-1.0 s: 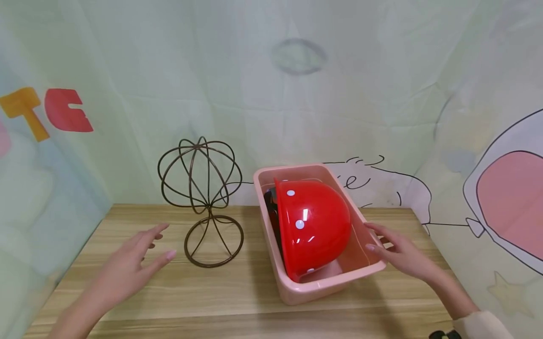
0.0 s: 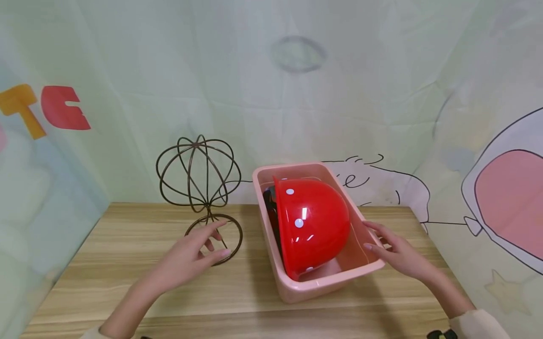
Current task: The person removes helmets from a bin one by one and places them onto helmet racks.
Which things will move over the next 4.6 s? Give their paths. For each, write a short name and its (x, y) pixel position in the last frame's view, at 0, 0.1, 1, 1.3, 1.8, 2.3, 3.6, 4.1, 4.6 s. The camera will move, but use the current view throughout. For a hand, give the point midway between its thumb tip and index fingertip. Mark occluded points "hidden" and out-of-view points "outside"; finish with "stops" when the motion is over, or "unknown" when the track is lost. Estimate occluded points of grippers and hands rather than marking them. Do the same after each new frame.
left hand: (221, 235) (227, 233) (274, 218) (281, 219) (284, 219) (285, 218) (283, 220) (282, 217) (282, 215)

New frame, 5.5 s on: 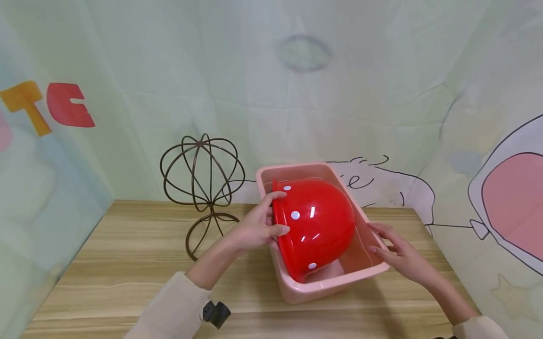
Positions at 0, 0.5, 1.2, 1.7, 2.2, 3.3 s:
red hard hat: (312, 226) (311, 226) (310, 226) (308, 226) (308, 226) (305, 216)
left hand: (279, 211) (277, 212) (275, 213) (270, 216) (269, 213) (260, 202)

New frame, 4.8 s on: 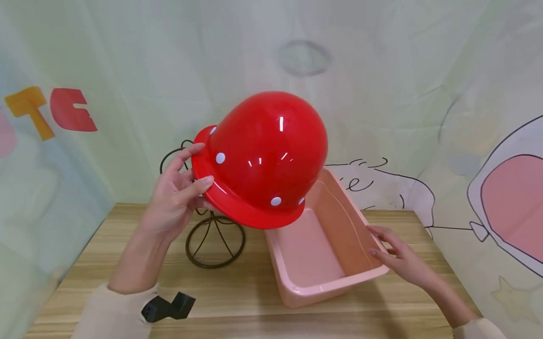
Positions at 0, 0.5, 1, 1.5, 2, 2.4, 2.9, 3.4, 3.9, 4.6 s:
red hard hat: (263, 160) (242, 154) (241, 147) (214, 135) (201, 150) (193, 164) (192, 169) (197, 171) (200, 171) (201, 174)
left hand: (201, 161) (177, 159) (174, 152) (147, 148) (133, 166) (126, 180) (126, 187) (134, 194) (138, 198) (148, 209)

